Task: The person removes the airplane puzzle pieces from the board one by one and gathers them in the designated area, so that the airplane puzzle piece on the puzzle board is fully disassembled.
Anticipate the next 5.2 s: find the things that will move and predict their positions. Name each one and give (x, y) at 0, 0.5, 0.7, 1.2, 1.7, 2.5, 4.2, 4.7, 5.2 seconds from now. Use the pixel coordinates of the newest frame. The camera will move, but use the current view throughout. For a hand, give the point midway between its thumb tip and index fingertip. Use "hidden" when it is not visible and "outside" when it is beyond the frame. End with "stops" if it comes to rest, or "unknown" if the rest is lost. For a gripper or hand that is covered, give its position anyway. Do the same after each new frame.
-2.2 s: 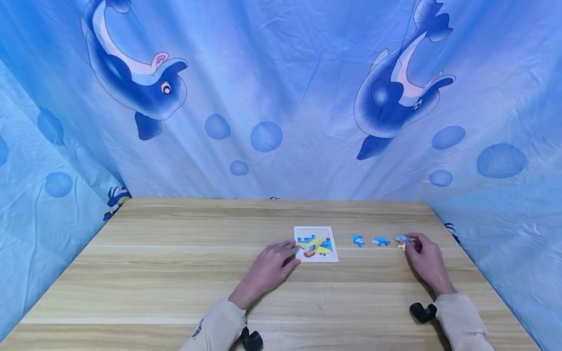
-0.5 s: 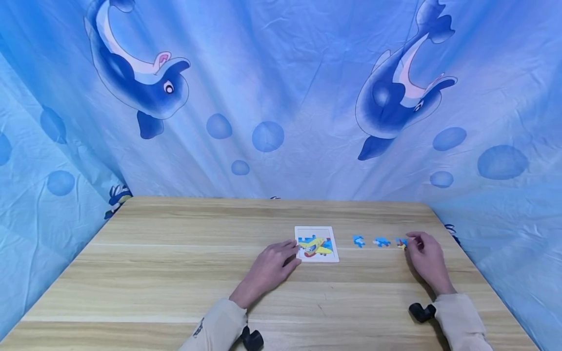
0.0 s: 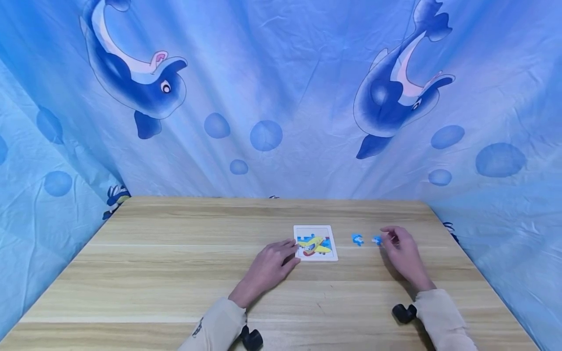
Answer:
right hand: (380, 235) (355, 233) (346, 233) (327, 235) (315, 237) (303, 241) (302, 240) (302, 238) (312, 237)

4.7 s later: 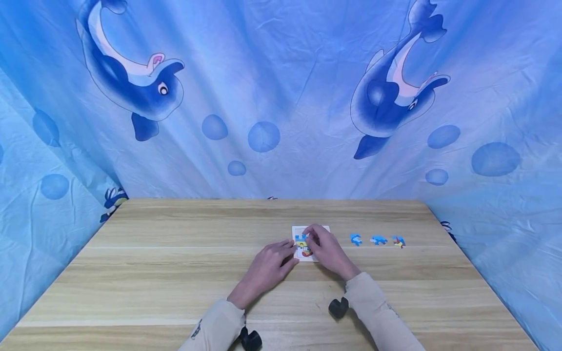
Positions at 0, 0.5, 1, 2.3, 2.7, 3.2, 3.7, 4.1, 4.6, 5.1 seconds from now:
blue and pale yellow edge puzzle piece: (301, 241) (311, 240) (328, 242) (357, 252) (362, 257) stops
right hand: (301, 238) (311, 238) (328, 240) (359, 252) (363, 256) (366, 261) (363, 262) (364, 261) (363, 259) (357, 253)

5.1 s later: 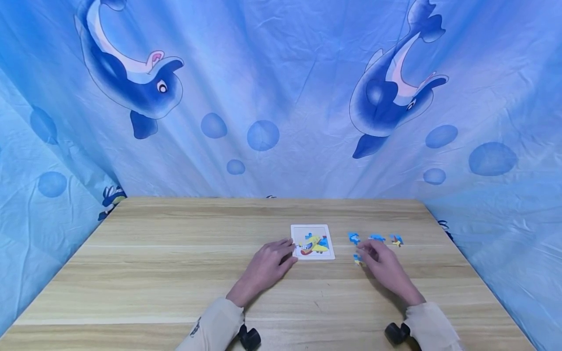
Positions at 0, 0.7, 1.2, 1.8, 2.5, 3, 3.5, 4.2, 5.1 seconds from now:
yellow and blue airplane body puzzle piece: (312, 240) (312, 240) (312, 240) (311, 238) (312, 238) (312, 237) (312, 238) (316, 238) (341, 245)
right hand: (356, 252) (332, 246) (313, 243) (306, 238) (306, 238) (307, 237) (306, 235) (312, 234) (339, 241)

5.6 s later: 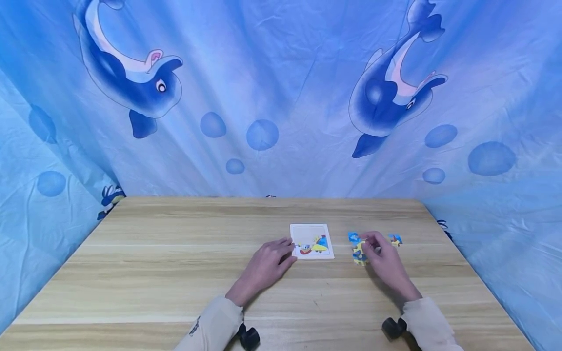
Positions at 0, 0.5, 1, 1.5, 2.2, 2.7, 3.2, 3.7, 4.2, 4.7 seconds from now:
yellow and blue airplane body puzzle piece: (359, 251) (373, 254) (383, 258) stops
right hand: (358, 244) (374, 250) (383, 254) (384, 256) (383, 256) (382, 257) (383, 255) (383, 248) (367, 245) (347, 244)

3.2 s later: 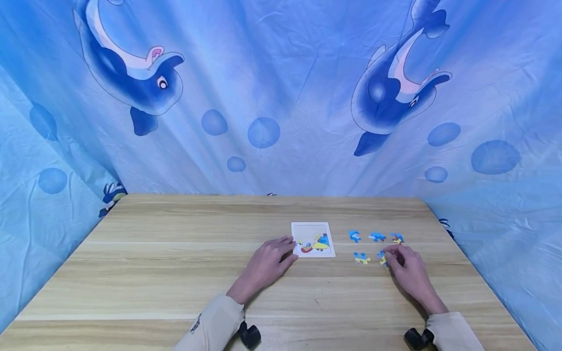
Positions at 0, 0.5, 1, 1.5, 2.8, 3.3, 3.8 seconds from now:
right hand: (385, 254) (385, 247) (368, 244) (348, 242) (315, 238) stops

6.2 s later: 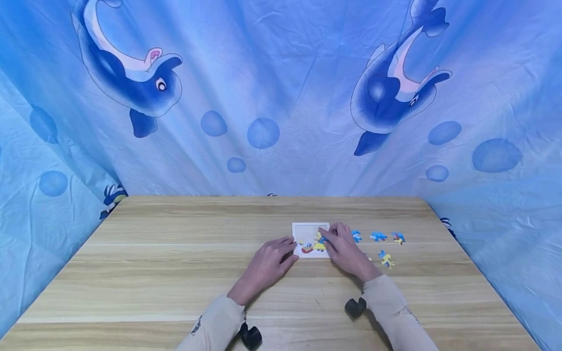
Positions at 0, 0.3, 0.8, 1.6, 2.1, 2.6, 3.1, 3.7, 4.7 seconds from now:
yellow and blue airplane tail puzzle piece: (321, 239) (322, 238) (324, 237) (346, 243) (359, 248) (375, 251) (387, 254) (401, 258) (409, 260)
right hand: (317, 237) (318, 238) (320, 239) (342, 244) (357, 247) (373, 251) (387, 255) (401, 258) (409, 261)

